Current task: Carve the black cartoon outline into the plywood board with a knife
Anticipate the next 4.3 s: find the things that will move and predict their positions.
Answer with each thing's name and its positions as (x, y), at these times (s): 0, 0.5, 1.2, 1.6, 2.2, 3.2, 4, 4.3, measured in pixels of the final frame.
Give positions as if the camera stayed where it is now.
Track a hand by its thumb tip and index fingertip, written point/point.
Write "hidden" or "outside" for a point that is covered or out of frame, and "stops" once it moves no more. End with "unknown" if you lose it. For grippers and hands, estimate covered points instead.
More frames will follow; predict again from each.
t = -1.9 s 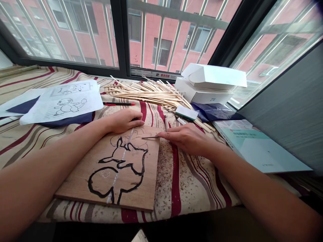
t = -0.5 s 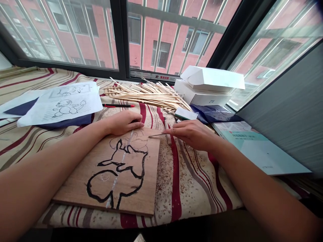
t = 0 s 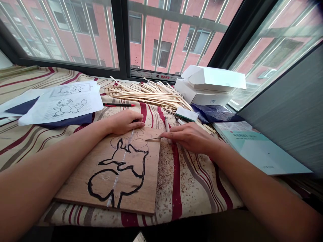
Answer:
thin pointed metal carving knife: (156, 138) (155, 140) (154, 144) (151, 142) (150, 142) (145, 139) (151, 137) (151, 141)
right hand: (172, 136)/(158, 136) (174, 142)/(157, 140) (171, 151)/(157, 147) (170, 150)/(158, 148) (170, 148)/(155, 142) (161, 136)/(150, 137) (166, 135)/(153, 136) (170, 144)/(155, 141)

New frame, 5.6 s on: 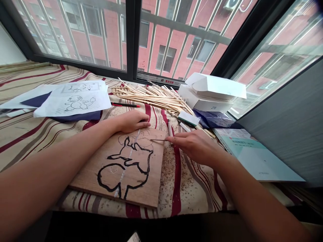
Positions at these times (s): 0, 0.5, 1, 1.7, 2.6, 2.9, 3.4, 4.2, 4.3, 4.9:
thin pointed metal carving knife: (161, 140) (157, 139) (158, 142) (159, 144) (153, 143) (156, 143) (158, 143) (157, 140) (158, 140) (171, 125)
right hand: (177, 142)/(163, 140) (173, 138)/(161, 138) (176, 145)/(161, 142) (177, 151)/(160, 146) (175, 150)/(159, 143) (178, 148)/(163, 143) (176, 148)/(160, 144) (177, 138)/(163, 139) (177, 139)/(162, 140) (182, 128)/(171, 126)

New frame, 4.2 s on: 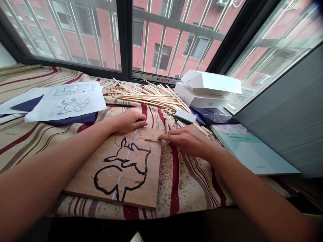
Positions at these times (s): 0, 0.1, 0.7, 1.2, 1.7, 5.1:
plywood board with black cartoon outline: (120, 165) (120, 165) (120, 165) (120, 165) (120, 165) (116, 157)
thin pointed metal carving knife: (155, 139) (156, 139) (168, 123) (171, 119) hidden hidden
carving tool with thick gray handle: (167, 127) (167, 127) (167, 127) (167, 127) (171, 119) hidden
left hand: (147, 125)/(137, 126) (147, 124)/(137, 126) (146, 123)/(137, 126) (145, 123)/(137, 126) (138, 121)/(130, 124) unknown
right hand: (175, 136)/(161, 137) (175, 137)/(160, 139) (180, 126)/(169, 124) (178, 126)/(171, 121) (175, 116)/(173, 118) (145, 138)/(144, 125)

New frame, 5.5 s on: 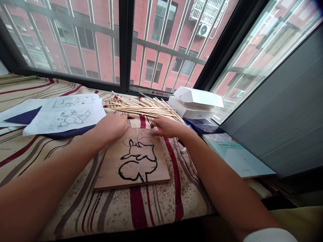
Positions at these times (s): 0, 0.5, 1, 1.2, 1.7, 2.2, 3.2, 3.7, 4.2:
left hand: (128, 124)/(124, 122) (144, 134)/(144, 133) (146, 134)/(145, 133) (146, 134)/(145, 132) (147, 134)/(145, 131) (147, 134)/(144, 129) unknown
right hand: (151, 133)/(153, 129) (142, 101)/(149, 113) (136, 105)/(146, 117) (136, 104)/(144, 116) (146, 99)/(149, 114) (150, 99)/(152, 114) (151, 100)/(154, 115) (152, 97)/(156, 117) (142, 101)/(149, 118)

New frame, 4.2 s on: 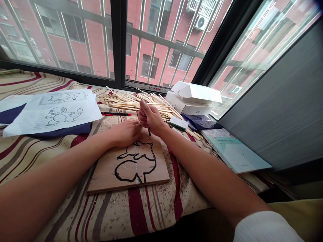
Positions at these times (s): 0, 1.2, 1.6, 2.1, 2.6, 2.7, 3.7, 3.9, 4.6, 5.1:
right hand: (138, 96)/(147, 114) (138, 98)/(145, 113) (142, 96)/(147, 113) (150, 93)/(155, 110) (137, 96)/(145, 113) (130, 100)/(140, 116) (139, 98)/(145, 112) (140, 98)/(146, 113) (155, 93)/(155, 110) (137, 99)/(145, 112)

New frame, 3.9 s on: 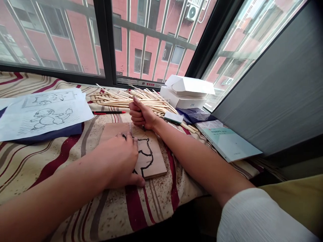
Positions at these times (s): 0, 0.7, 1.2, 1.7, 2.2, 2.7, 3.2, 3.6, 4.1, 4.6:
right hand: (132, 94)/(139, 110) (147, 88)/(148, 106) (129, 96)/(138, 108) (114, 106)/(130, 117) (130, 96)/(137, 110) (141, 95)/(144, 109) (133, 95)/(141, 109) (118, 103)/(130, 118) (122, 97)/(132, 112) unknown

